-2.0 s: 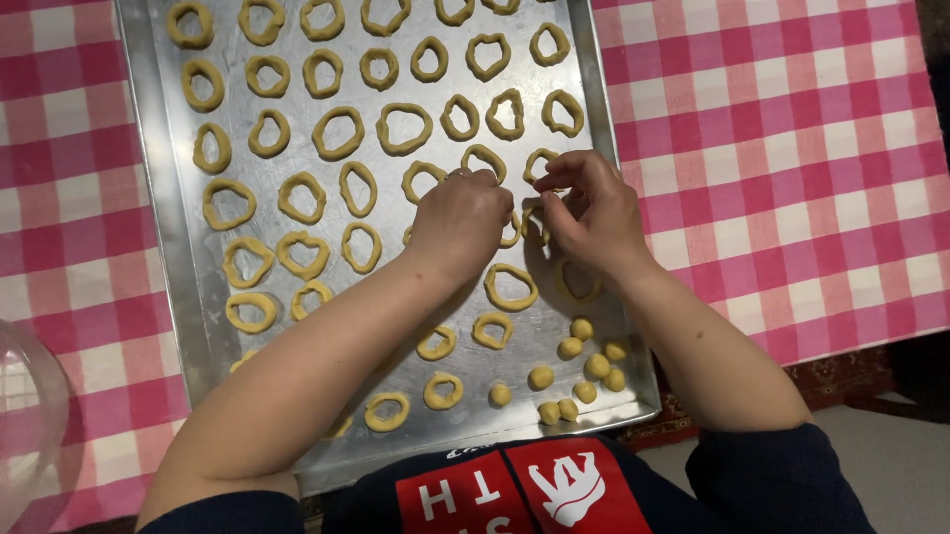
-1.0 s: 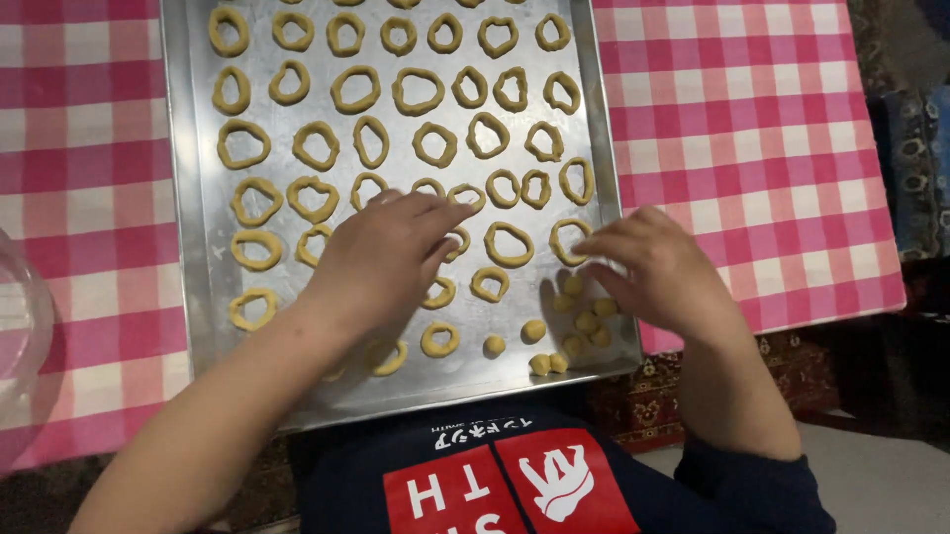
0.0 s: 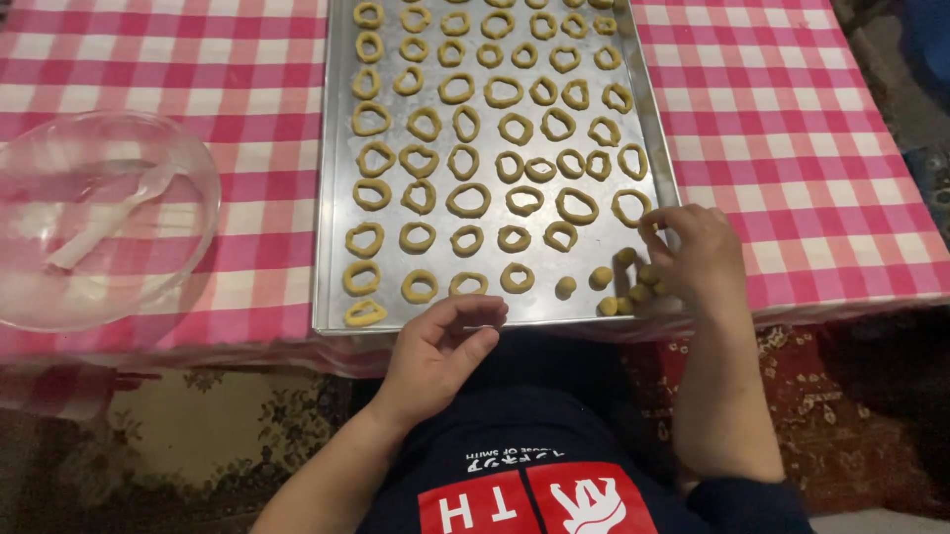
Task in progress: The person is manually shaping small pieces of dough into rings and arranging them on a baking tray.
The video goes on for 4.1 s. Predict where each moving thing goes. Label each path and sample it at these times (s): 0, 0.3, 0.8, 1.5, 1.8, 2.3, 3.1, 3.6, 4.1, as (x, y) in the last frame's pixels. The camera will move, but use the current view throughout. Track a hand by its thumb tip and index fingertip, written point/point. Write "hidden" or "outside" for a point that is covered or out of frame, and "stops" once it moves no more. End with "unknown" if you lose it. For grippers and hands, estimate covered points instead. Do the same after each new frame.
yellow dough piece: (653, 237) (467, 369) (492, 373) (539, 378) (540, 349) (519, 345) (494, 316) (490, 303) (494, 278)
left hand: (496, 333)/(498, 300) (459, 300)/(476, 263) (526, 514)/(519, 337) (490, 351)/(480, 240) (503, 389)/(506, 259) (466, 349)/(485, 245) (443, 306)/(469, 220) (466, 258)/(502, 250) (474, 263)/(480, 256)
right hand: (648, 242)/(649, 226) (481, 397)/(474, 381) (612, 422)/(582, 273) (492, 390)/(538, 268) (595, 330)/(574, 207) (493, 360)/(541, 231) (606, 286)/(578, 198) (588, 280)/(594, 215) (511, 296)/(507, 272)

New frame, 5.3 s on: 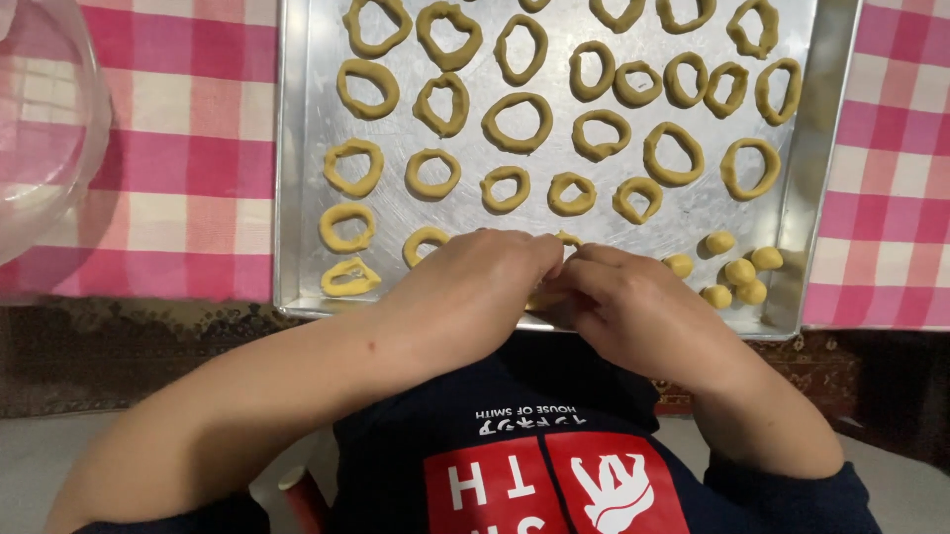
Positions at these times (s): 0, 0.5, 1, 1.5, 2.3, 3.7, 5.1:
left hand: (514, 272)/(548, 282) (517, 267)/(541, 264) (519, 265)/(535, 258) (521, 272)/(518, 280) (532, 286)/(530, 273) (531, 281)/(524, 275) (485, 293)/(469, 256)
right hand: (574, 309)/(557, 291) (553, 287)/(560, 271) (536, 284)/(557, 265) (626, 295)/(620, 276) (597, 312)/(575, 292) (621, 315)/(610, 293) (835, 274)/(854, 257)

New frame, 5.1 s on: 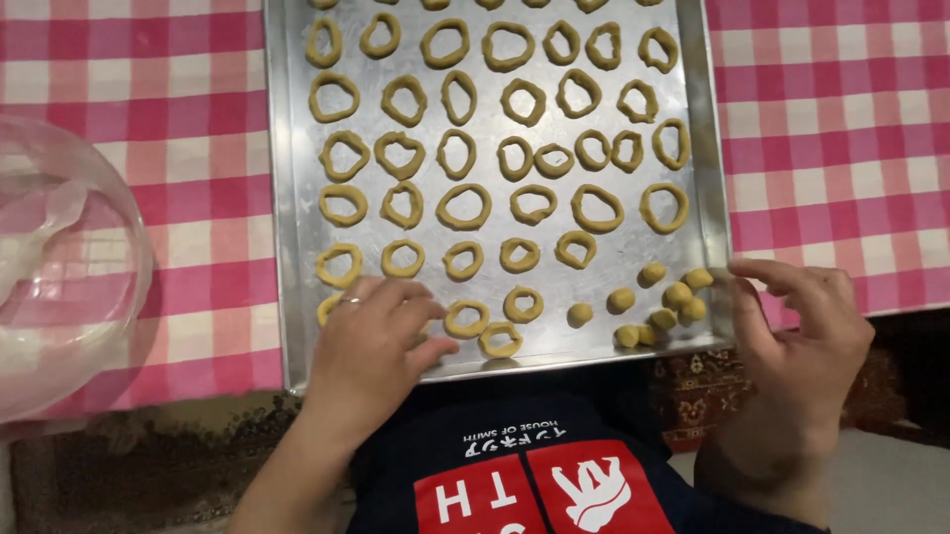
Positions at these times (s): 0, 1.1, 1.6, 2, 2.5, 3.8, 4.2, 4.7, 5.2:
yellow dough piece: (620, 300) hidden hidden (510, 419) (485, 403) (522, 361) (489, 369) (480, 320) (589, 244)
left hand: (455, 345)/(437, 317) (385, 481)/(374, 266) (419, 479)/(413, 271) (461, 430)/(468, 261) (406, 357)/(434, 223) (393, 329)/(407, 187) (388, 313)/(433, 189) (454, 289)/(482, 230) (621, 251)/(605, 255)
right hand: (742, 281)/(749, 265) outside/(472, 383) outside/(521, 359) (578, 418)/(556, 256) (535, 489)/(508, 296) (592, 361)/(554, 208) (556, 419)/(515, 236) (519, 334)/(531, 232) (600, 302)/(601, 289)

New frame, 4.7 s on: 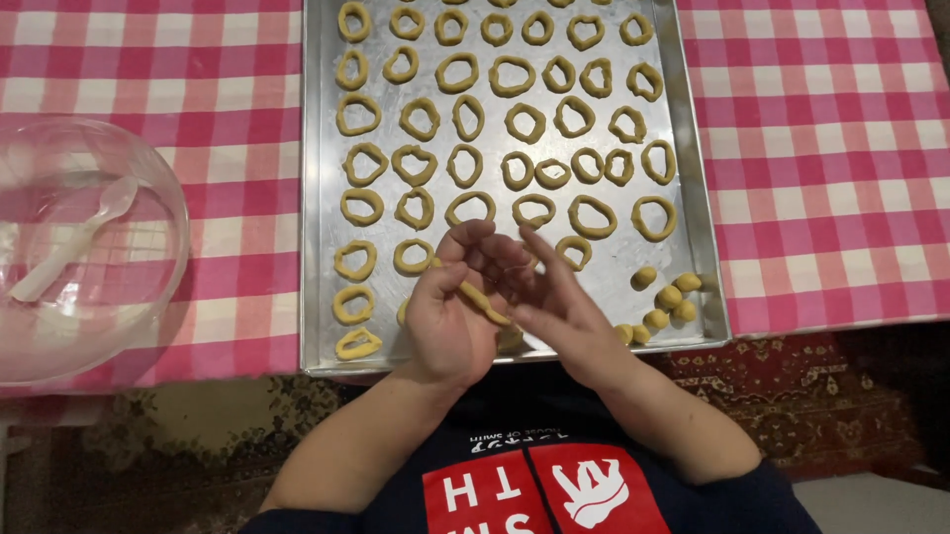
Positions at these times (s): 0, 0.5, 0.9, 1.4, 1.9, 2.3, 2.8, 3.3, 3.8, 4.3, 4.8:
yellow dough piece: (482, 304) (593, 235) (633, 224) (639, 225) (636, 227) (637, 229) (639, 233) (622, 240) (626, 244) stops
left hand: (460, 272)/(485, 221) (609, 245)/(597, 254) (610, 244)/(606, 247) (602, 225)/(606, 235) (610, 220)/(611, 234) (616, 224)/(609, 238) (621, 235)/(615, 243) (595, 262)/(589, 272) (607, 241)/(591, 240) (610, 243)/(597, 246) (607, 240)/(606, 249)
right hand: (518, 316)/(530, 227) (593, 295)/(594, 283) (635, 272)/(627, 257) (650, 255)/(638, 232) (643, 254)/(637, 226) (644, 249)/(641, 226) (664, 249)/(656, 232) (623, 253)/(623, 234) (641, 240)/(641, 212) (630, 251)/(629, 223) (627, 251)/(628, 221)

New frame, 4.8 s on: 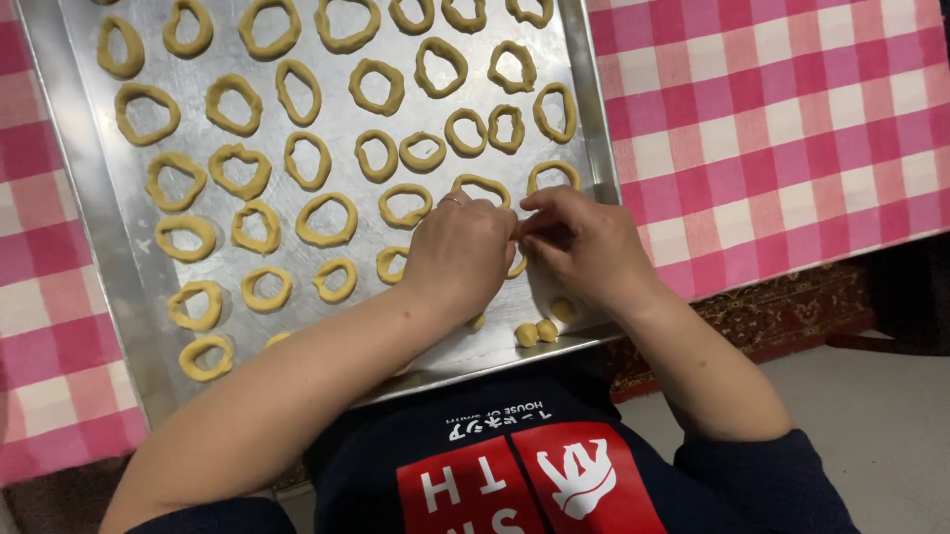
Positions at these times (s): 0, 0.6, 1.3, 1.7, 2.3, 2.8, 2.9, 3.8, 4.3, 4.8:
yellow dough piece: hidden hidden hidden hidden hidden hidden hidden (354, 508) outside outside
left hand: (500, 234)/(501, 244) (500, 233)/(492, 241) (475, 231)/(478, 245) (489, 240)/(485, 248) (500, 279)/(494, 275) (492, 267)/(489, 268) (502, 272)/(500, 268) (318, 461)/(350, 356) outside outside
right hand: (527, 242)/(521, 208) (526, 240)/(523, 209) (528, 239)/(525, 211) (526, 242)/(523, 212) (525, 243)/(523, 211) (522, 243)/(520, 214) (523, 245)/(522, 217) outside/(364, 398) outside outside/(298, 525)

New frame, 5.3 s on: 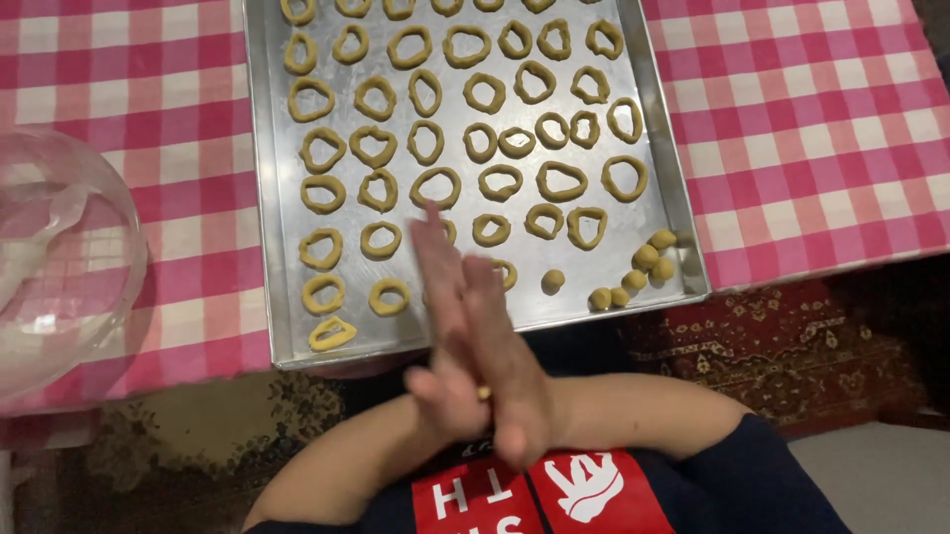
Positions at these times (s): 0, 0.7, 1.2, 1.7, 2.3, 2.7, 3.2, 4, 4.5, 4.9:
yellow dough piece: (484, 393) (478, 339) (460, 378) (447, 371) (498, 273) (539, 225) (553, 247) (555, 246) (554, 251) (555, 255)
left hand: (415, 387)/(429, 238) (392, 323)/(470, 224) (366, 340)/(397, 209) (406, 367)/(421, 244) (523, 267)/(546, 236) (553, 236)/(547, 224) (523, 261)/(531, 264) (515, 285)/(510, 297) (538, 274)/(539, 278) (534, 267)/(536, 278)
right hand: (517, 442)/(482, 277) (566, 280)/(506, 180) (444, 397)/(468, 258) (505, 364)/(463, 237) (534, 329)/(535, 231) (560, 261)/(557, 242) (565, 288)/(551, 266) (592, 255)/(580, 240) (580, 269)/(568, 244) (571, 291)/(556, 262)

